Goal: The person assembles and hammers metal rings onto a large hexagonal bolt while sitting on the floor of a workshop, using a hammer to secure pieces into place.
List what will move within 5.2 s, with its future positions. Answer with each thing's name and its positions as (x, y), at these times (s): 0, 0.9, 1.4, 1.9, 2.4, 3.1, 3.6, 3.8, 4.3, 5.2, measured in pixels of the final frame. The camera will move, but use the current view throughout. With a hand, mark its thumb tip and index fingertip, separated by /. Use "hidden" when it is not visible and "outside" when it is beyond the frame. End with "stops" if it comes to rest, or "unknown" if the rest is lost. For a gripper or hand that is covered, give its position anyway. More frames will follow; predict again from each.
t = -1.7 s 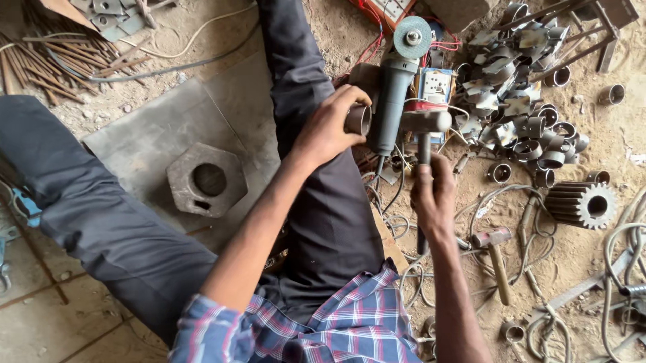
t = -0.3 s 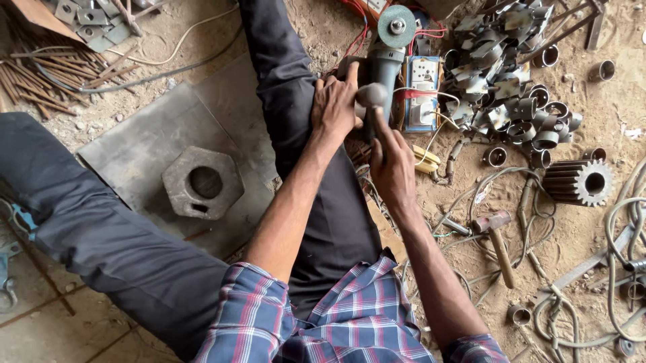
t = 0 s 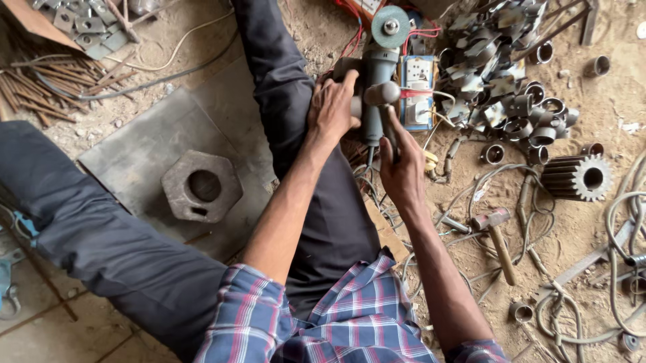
dark-handled hammer: (388, 128) (406, 138) (378, 127) (372, 122) (381, 123) (283, 161) (257, 143) (265, 152) (268, 180) (266, 170)
wide steel pipe ring: (354, 106) (361, 99) (357, 99) (354, 102) (354, 101) (134, 192) (99, 192) (102, 199) (56, 224) (101, 203)
left hand: (358, 121)/(354, 71) (364, 119)/(361, 83) (357, 116)/(354, 74) (346, 88)/(346, 71) (352, 95)/(339, 58) (159, 192)/(112, 181) (125, 185)/(67, 199) (126, 186)/(66, 195) (67, 212)/(38, 215) (97, 199)/(94, 186)
right hand: (386, 136)/(396, 105) (398, 147)/(414, 119) (371, 133)/(374, 103) (365, 129)/(367, 98) (373, 132)/(376, 104) (265, 163)/(261, 123) (236, 141)/(240, 119) (245, 149)/(248, 126) (252, 187)/(256, 151) (151, 162)/(148, 158)

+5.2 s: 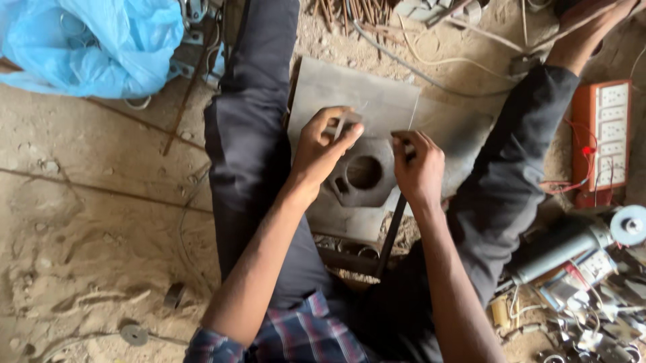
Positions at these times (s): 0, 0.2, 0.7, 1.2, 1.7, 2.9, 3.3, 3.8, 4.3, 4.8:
wide steel pipe ring: (345, 126) (293, 93) (281, 78) (310, 87) (347, 95) (379, 138) (382, 138) (387, 130) stops
thin rusty metal pin: hidden hidden hidden hidden (368, 85) (406, 152) (397, 152) (394, 149) stops
left hand: (356, 126)/(351, 109) (277, 88)/(305, 71) (255, 75)/(283, 56) (289, 82)/(318, 66) (358, 107)/(348, 83) (391, 150)/(384, 122) (387, 148)/(382, 119) (388, 146)/(380, 113) (390, 154)/(394, 118) (391, 148)/(387, 114)
right hand: (396, 138)/(395, 132) (375, 94)/(373, 84) (290, 78)/(289, 66) (293, 72)/(291, 70) (371, 95)/(363, 81) (403, 159)/(407, 146) (391, 161)/(397, 150) (394, 161)/(398, 151) (399, 162)/(399, 155) (409, 161)/(396, 158)

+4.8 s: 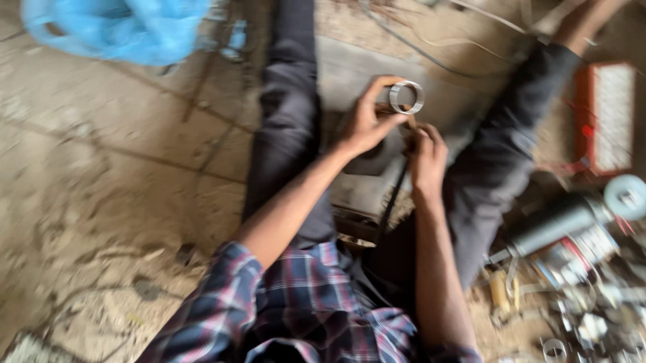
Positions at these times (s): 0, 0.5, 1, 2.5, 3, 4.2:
wide steel pipe ring: (406, 98) (417, 101) (419, 93) (399, 93) (384, 116) (381, 111)
thin rusty metal pin: (410, 117) (420, 116) (420, 106) (401, 104) (388, 130) (380, 121)
thin shiny steel ring: hidden hidden hidden (205, 16) (381, 108) (378, 114)
left hand: (405, 115)/(402, 81) (387, 103)/(374, 58) outside (197, 30)/(187, 16) (374, 111)/(374, 104) (374, 119)/(376, 112)
right hand: (422, 129)/(409, 129) (420, 133)/(414, 122) (418, 125)/(413, 114) (408, 122)/(406, 111) (391, 143)/(394, 132) (381, 147)/(384, 135)

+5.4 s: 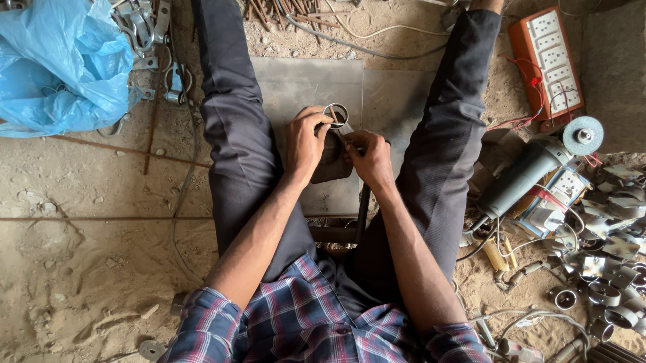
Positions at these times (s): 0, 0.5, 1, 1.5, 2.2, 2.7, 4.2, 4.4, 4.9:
left hand: (329, 125)/(329, 118) (328, 125)/(329, 119) (328, 125)/(328, 118) (333, 126)/(328, 122) (331, 126)/(328, 121) (335, 127)/(322, 102) (335, 133)/(326, 109) (336, 131)/(324, 106) (310, 124)/(302, 94)
right hand: (348, 145)/(347, 136) (341, 147)/(349, 132) (343, 145)/(349, 140) (337, 151)/(348, 147) (341, 149)/(345, 147) (347, 146)/(351, 139) (346, 134)/(350, 128) (351, 132)/(352, 130) (350, 141)/(352, 125)

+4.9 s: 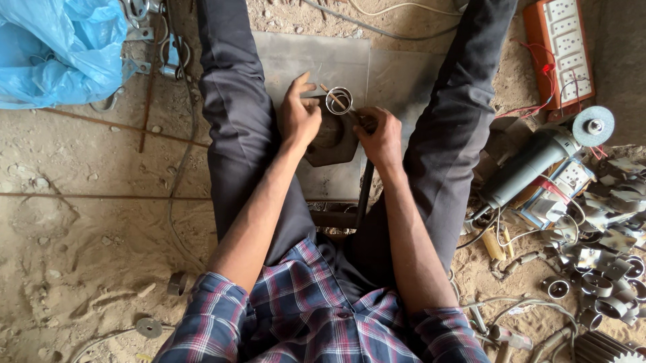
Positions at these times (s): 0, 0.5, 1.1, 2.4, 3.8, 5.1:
wide steel pipe ring: (338, 101) (340, 102) (341, 104) (384, 83) outside hidden
thin rusty metal pin: (340, 103) (341, 103) (340, 103) (381, 78) hidden hidden
thin shiny steel ring: (339, 104) (342, 105) (342, 106) (384, 87) hidden hidden
left hand: (315, 107)/(308, 74) (323, 96)/(324, 79) (319, 98)/(321, 81) (322, 106)/(324, 77) (337, 94)/(344, 77) (344, 95)/(348, 77)
right hand: (355, 125)/(359, 109) (353, 125)/(358, 116) (353, 119)/(358, 112) (388, 109)/(394, 105) outside (592, 157)/(592, 131)

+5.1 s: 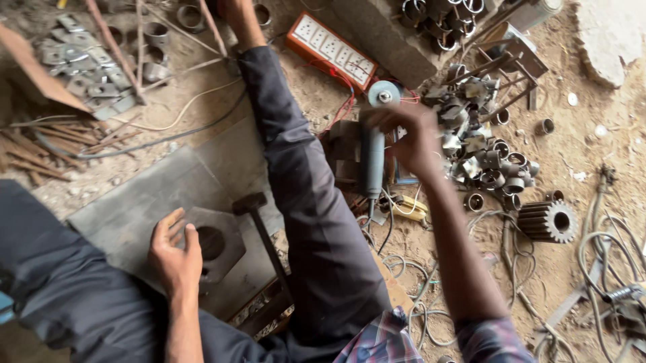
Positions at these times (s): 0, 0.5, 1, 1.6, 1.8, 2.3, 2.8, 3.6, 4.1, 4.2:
thin rusty metal pin: hidden hidden hidden hidden hidden hidden hidden (122, 133) (132, 146) (163, 178)
left hand: (188, 227)/(179, 211) (176, 239)/(157, 230) (172, 254)/(164, 229) (166, 250)/(157, 229) (162, 235)/(161, 228) (166, 235)/(166, 228) (161, 233)/(162, 227) (148, 229)/(154, 219) (137, 234)/(140, 224) (136, 239)/(137, 231)
right hand: (387, 131)/(367, 120) (234, 279)/(219, 248) (233, 263)/(216, 243) (232, 260)/(216, 241) (235, 256)/(216, 236) (228, 246)/(223, 200) (223, 232)/(213, 210) (131, 130)/(132, 128) (136, 144)/(139, 145) (163, 179)/(167, 177)

